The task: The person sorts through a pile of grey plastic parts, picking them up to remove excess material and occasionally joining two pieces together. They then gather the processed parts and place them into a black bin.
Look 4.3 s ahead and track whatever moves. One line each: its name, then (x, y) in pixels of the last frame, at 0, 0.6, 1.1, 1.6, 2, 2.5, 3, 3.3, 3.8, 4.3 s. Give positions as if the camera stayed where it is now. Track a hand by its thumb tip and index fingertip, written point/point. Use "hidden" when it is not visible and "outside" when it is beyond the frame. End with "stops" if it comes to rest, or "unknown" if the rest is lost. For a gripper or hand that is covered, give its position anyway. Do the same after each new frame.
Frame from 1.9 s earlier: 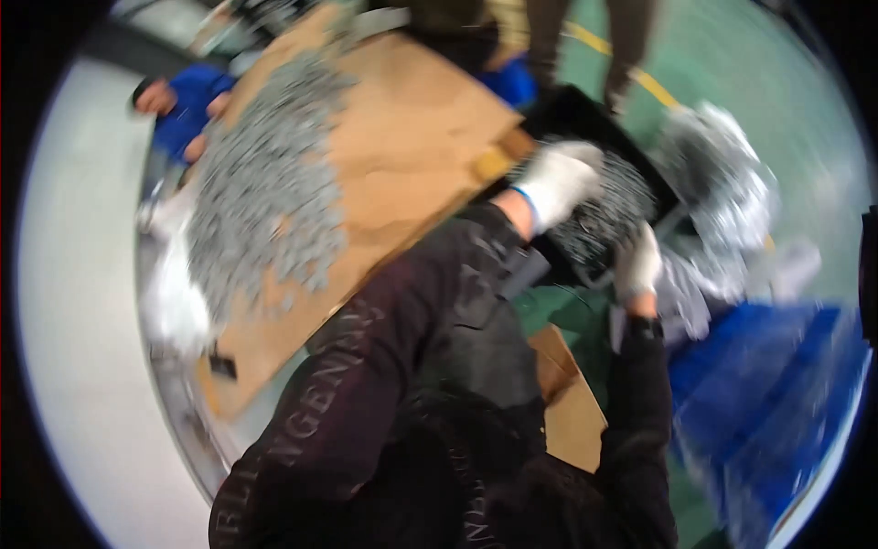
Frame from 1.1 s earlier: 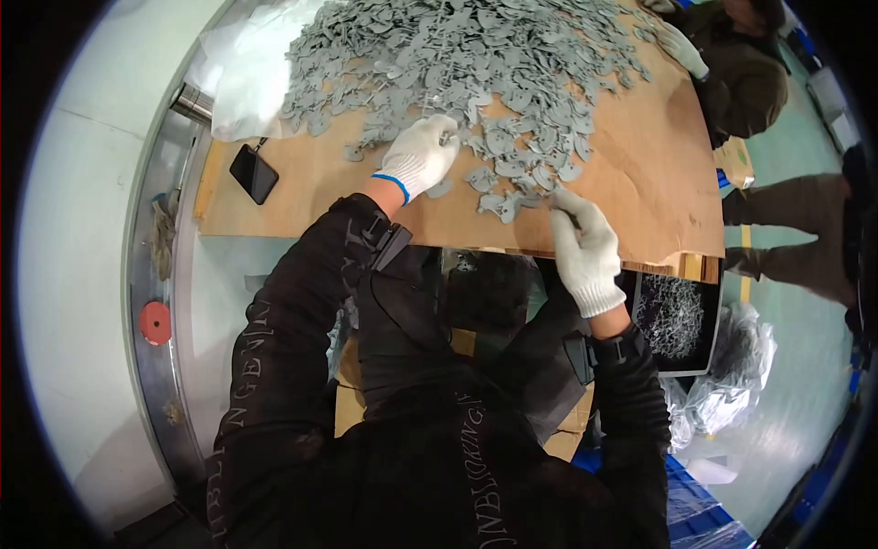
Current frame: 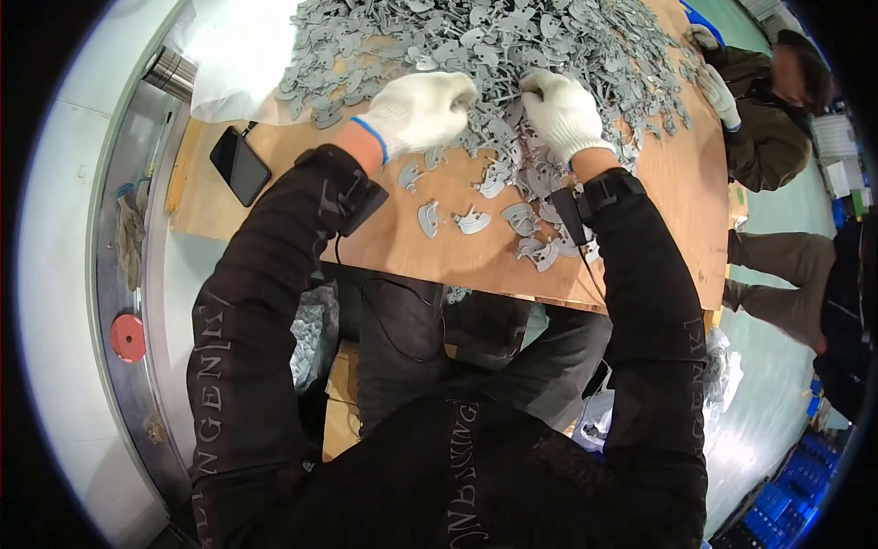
bunch of grey plastic sprues: hidden hidden (489, 117) (470, 126) (462, 110) (452, 92) (442, 75) (457, 81) (482, 90) (506, 101)
left hand: (453, 108)/(456, 92) (459, 113)/(452, 111) (472, 121)/(486, 125) (469, 147)/(471, 157) (451, 82)/(449, 80) (436, 72)/(432, 71) (455, 99)/(448, 100) (394, 74)/(387, 89) (411, 88)/(413, 97) (474, 96)/(478, 97)
right hand: (527, 93)/(526, 81) (568, 124)/(566, 111) (499, 131)/(497, 124) (489, 116)/(486, 111) (507, 95)/(509, 77) (527, 93)/(524, 81) (460, 76)/(459, 63) (437, 97)/(433, 68) (473, 92)/(485, 93) (527, 102)/(520, 101)

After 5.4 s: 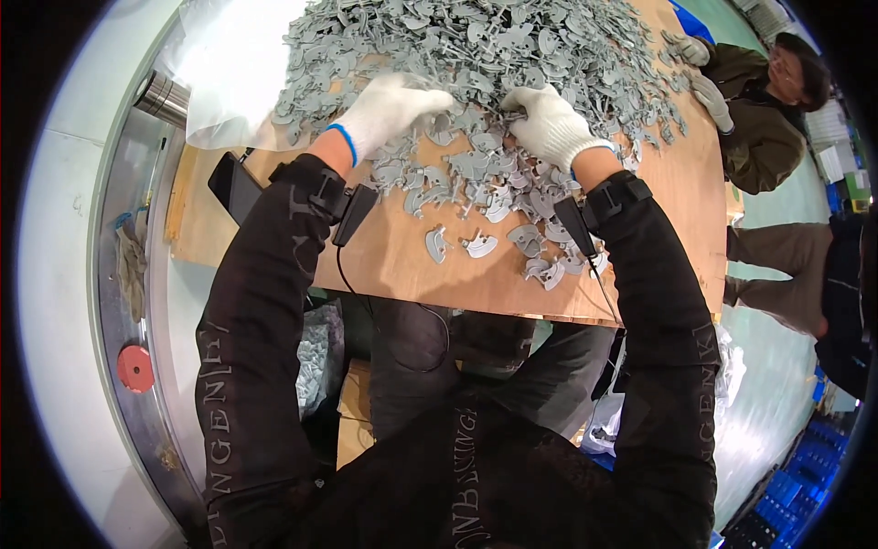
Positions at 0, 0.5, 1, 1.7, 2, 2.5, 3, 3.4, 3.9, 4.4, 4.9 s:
bunch of grey plastic sprues: (510, 113) (559, 111) (572, 178) (577, 146) (589, 155) (624, 203) (612, 219) (598, 205) (629, 231) stops
left hand: (445, 102)/(440, 109) (442, 91)/(462, 103) (537, 123)/(542, 124) (558, 130)/(558, 123) (545, 116)/(540, 108) (552, 134)/(555, 138) (595, 182)/(592, 192) (592, 177)/(582, 174) (529, 119)/(512, 110) (557, 144)/(535, 130) (553, 143)/(539, 135)
right hand: (523, 124)/(515, 104) (563, 116)/(554, 106) (585, 163)/(581, 159) (579, 161)/(586, 159) (585, 158)/(594, 155) (640, 190)/(629, 187) (628, 224)/(611, 201) (615, 198)/(607, 192) (635, 220)/(630, 214) stops

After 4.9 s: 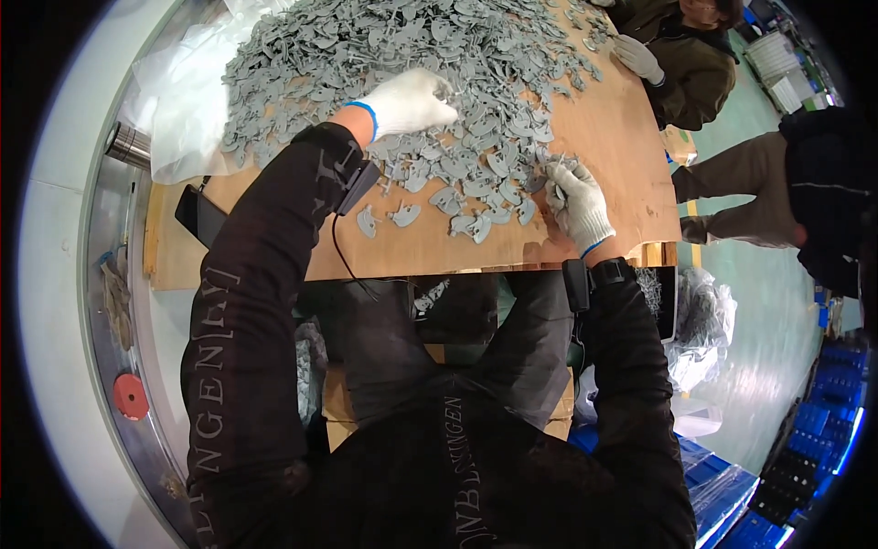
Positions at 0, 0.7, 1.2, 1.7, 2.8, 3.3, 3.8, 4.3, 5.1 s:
bunch of grey plastic sprues: (551, 176) (542, 173) (542, 162) (566, 176) (655, 237) (689, 303) (692, 308) hidden hidden
bunch of grey plastic sprues: hidden hidden hidden (447, 101) (645, 205) (696, 265) (698, 276) hidden hidden
left hand: (453, 109)/(442, 107) (436, 144)/(440, 136) (420, 102)/(417, 100) (451, 92)/(458, 71) (652, 180)/(656, 193) (710, 215)/(707, 267) (722, 258)/(711, 276) (694, 316)/(693, 311) (384, 174)/(382, 154)
right hand: (556, 165)/(552, 161) (542, 164)/(540, 164) (544, 156)/(542, 156) (582, 175)/(568, 159) (660, 240)/(656, 230) (689, 313)/(691, 289) (694, 321)/(697, 301) (695, 323)/(702, 304) (548, 184)/(548, 160)

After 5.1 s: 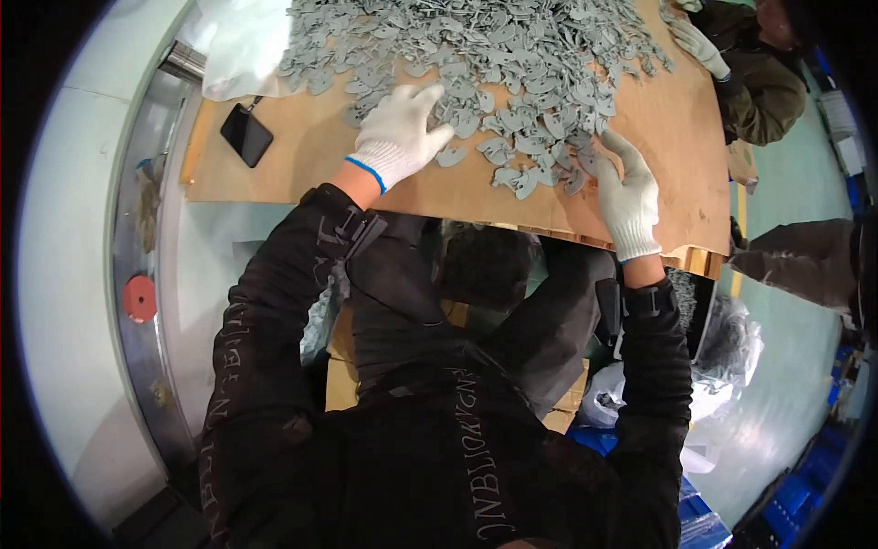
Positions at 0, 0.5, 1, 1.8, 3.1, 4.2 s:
grey plastic sprue: hidden hidden (378, 107) (378, 119) (405, 95) hidden
small clump of grey plastic sprues: hidden hidden hidden (423, 99) hidden (614, 172)
left hand: (431, 115)/(433, 96) (417, 96)/(423, 88) (374, 95)/(392, 98) (367, 105)/(376, 118) (370, 98)/(372, 91) (402, 63)/(397, 54)
right hand: (598, 155)/(602, 132) (487, 58)/(483, 42) (498, 65)/(496, 55) (442, 125)/(422, 105) (678, 41)/(673, 31) (627, 153)/(623, 150)

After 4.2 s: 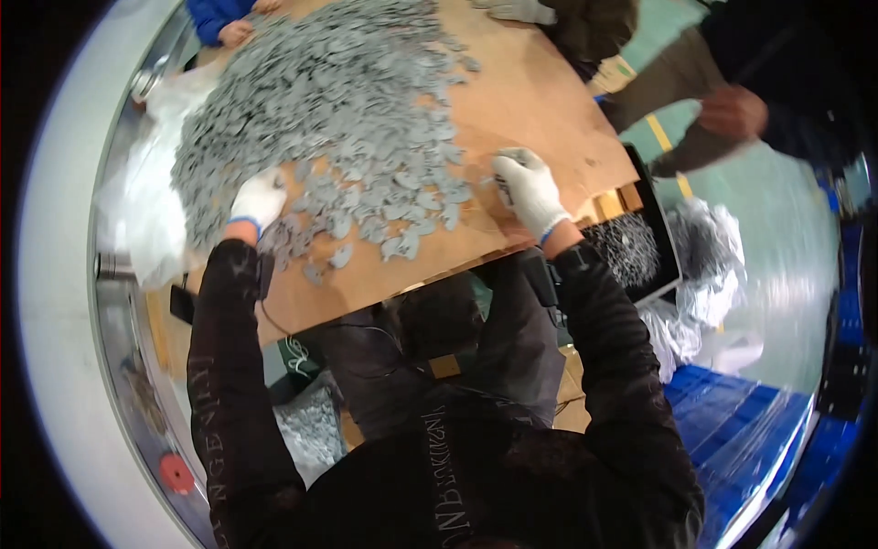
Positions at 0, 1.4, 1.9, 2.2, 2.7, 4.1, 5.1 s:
grey plastic sprue: hidden hidden hidden hidden (262, 211) (342, 173) (394, 188)
small clump of grey plastic sprues: (495, 181) (652, 271) (683, 262) (682, 256) (676, 262) hidden hidden
left hand: (284, 185)/(279, 178) (225, 197)/(230, 191) (232, 198)/(238, 201) (233, 206)/(240, 208) (251, 190)/(259, 183) (336, 174)/(346, 163) (397, 195)/(397, 184)
right hand: (497, 158)/(494, 157) (678, 263)/(661, 260) (705, 254)/(689, 250) (678, 248)/(689, 246) (689, 251)/(683, 249) (547, 182)/(542, 161) (399, 204)/(384, 193)

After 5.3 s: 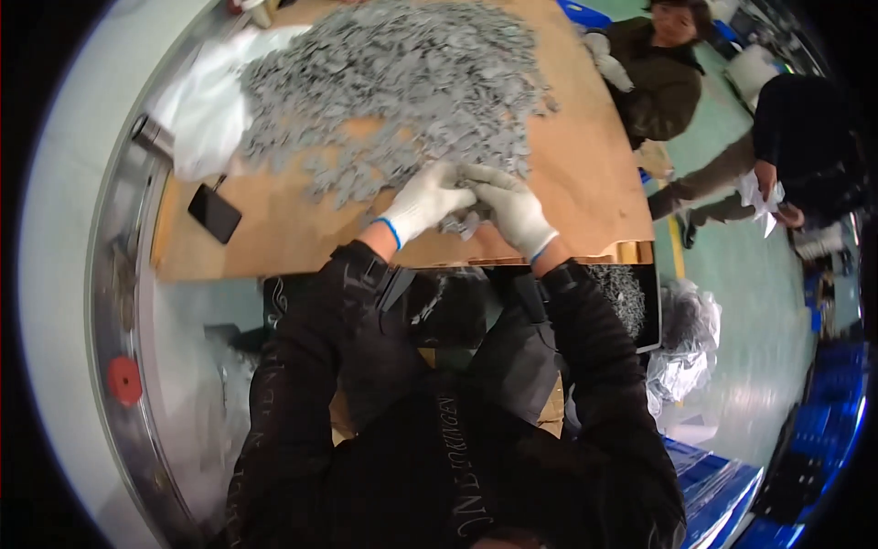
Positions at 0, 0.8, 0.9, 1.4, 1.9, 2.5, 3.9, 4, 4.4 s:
left hand: (478, 195)/(480, 192) (361, 141)/(374, 140) (356, 125)/(363, 118) (387, 111)/(373, 120) (349, 119)/(351, 136) (512, 186)/(516, 189) (554, 333)/(564, 317) (571, 327)/(586, 311) (748, 320)/(786, 293)
right hand: (477, 189)/(460, 175) (497, 260)/(493, 237) (527, 288)/(531, 256) (597, 401)/(597, 387) (581, 309)/(580, 295) (507, 230)/(512, 210) (642, 330)/(654, 331) (637, 337)/(646, 339) (619, 358)/(616, 361)

